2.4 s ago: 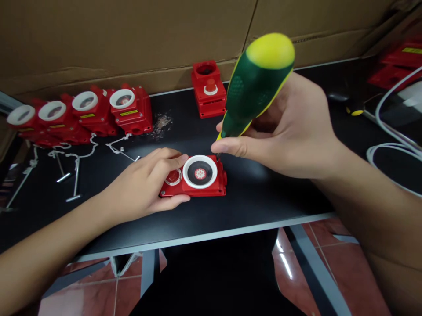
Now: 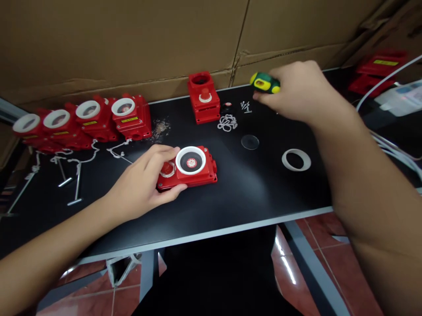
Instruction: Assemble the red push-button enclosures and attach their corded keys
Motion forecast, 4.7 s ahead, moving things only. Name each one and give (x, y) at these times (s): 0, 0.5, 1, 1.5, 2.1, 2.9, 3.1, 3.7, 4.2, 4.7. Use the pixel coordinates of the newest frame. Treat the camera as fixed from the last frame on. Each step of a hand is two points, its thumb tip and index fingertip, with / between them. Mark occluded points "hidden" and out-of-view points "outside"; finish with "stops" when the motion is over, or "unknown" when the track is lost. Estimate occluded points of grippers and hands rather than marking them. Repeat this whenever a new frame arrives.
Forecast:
green and yellow screwdriver: (267, 84) (257, 102) (234, 127) (222, 148) (223, 121) (214, 142) (215, 144) (240, 96) (255, 96) (250, 101)
red push-button enclosure with white ring: (187, 169) (184, 164) (180, 159) stops
left hand: (178, 184)/(179, 155) (178, 179)/(176, 153) (176, 173)/(171, 147) (174, 174)/(174, 148) stops
right hand: (243, 100)/(267, 94) (247, 117)/(257, 112) (212, 142)/(226, 141) (210, 162)/(200, 152) (205, 141)/(210, 137) (200, 164)/(206, 157) (203, 161)/(210, 156) (210, 118)/(210, 122) (218, 129)/(212, 137) (219, 136)/(211, 142)

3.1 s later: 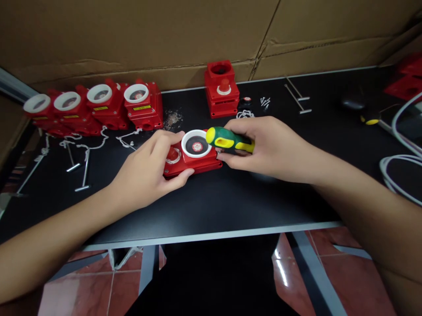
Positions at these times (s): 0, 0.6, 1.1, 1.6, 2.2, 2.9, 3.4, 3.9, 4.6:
green and yellow screwdriver: (232, 140) (277, 85) (314, 82) (304, 88) (279, 76) (273, 86) (304, 86) (282, 90) (311, 99)
red push-button enclosure with white ring: (191, 154) (192, 154) (193, 154) (193, 154) (195, 156) (199, 161) stops
small silver screw: hidden (217, 158) (218, 158) (218, 159) (220, 160) (227, 168) stops
left hand: (186, 169)/(185, 140) (185, 168)/(185, 143) (185, 169)/(187, 142) (184, 170)/(185, 142) (186, 170)/(188, 146) (192, 178)/(196, 146) stops
right hand: (217, 157)/(224, 153) (236, 110)/(233, 115) (255, 121)/(239, 131) (255, 130)/(237, 137) (229, 139)/(205, 111) (221, 177)/(224, 137) (230, 176)/(233, 140) (245, 151)/(245, 129) (252, 156)/(251, 109)

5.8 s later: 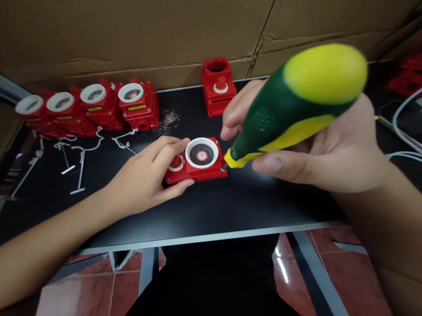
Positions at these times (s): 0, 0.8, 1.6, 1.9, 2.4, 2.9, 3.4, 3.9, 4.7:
green and yellow screwdriver: (285, 111) (294, 114) (256, 98) (268, 92) (294, 97) (294, 104) (295, 107) (300, 107) (301, 107)
right hand: (228, 184)/(240, 151) (218, 184)/(244, 136) (224, 170)/(229, 158) (223, 177)/(224, 161) (232, 171)/(218, 156) (233, 178)/(222, 156) (217, 174)/(224, 163) (243, 169)/(232, 170) (222, 174)/(230, 154)

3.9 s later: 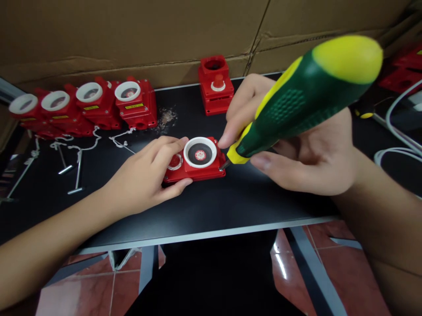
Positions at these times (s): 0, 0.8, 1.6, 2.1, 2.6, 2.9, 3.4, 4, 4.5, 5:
green and yellow screwdriver: (295, 104) (297, 103) (270, 97) (279, 99) (297, 110) (289, 112) (264, 97) (274, 104) (255, 99) (278, 103)
right hand: (241, 166)/(230, 167) (220, 171)/(227, 151) (223, 167)/(244, 152) (236, 171)/(249, 155) (219, 179)/(244, 140) (231, 181)/(250, 139) (231, 174)/(227, 153) (222, 184)/(239, 137) (225, 168)/(225, 154) (213, 186)/(231, 142)

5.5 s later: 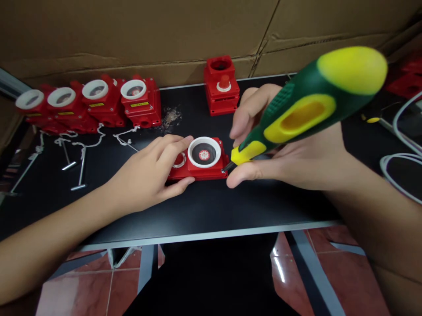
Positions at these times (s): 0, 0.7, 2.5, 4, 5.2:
red push-button enclosure with white ring: (198, 161) (197, 160) (197, 162) (198, 160) (189, 151)
small silver screw: (224, 171) hidden (223, 171) (201, 157) (201, 157)
left hand: (187, 178)/(194, 143) (185, 177)/(194, 144) (189, 179)/(191, 146) (180, 173)/(196, 151) (179, 164)/(184, 141)

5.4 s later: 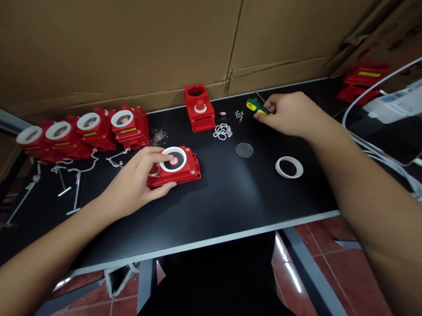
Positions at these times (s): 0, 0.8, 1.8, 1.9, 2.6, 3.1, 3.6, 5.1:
red push-button enclosure with white ring: (173, 168) (166, 169) (155, 168) stops
white cord: (222, 132) (222, 134) (230, 133) (217, 133) (198, 156) (195, 171) (190, 178) (185, 182)
white cord: hidden hidden (227, 156) (221, 157) (222, 157) (219, 165) (216, 172) (217, 171)
left hand: (169, 180)/(170, 160) (163, 177)/(168, 162) (163, 179)/(166, 156) (165, 182)/(167, 160) (169, 192)/(185, 181) (179, 207)/(202, 199) (178, 206)/(199, 208) (184, 200)/(185, 207)
right hand: (252, 120)/(267, 115) (226, 135)/(230, 135) (245, 104)/(243, 117) (233, 120)/(228, 121) (230, 148)/(212, 135) (206, 192)/(194, 179) (218, 169)/(214, 167) (247, 113)/(245, 114)

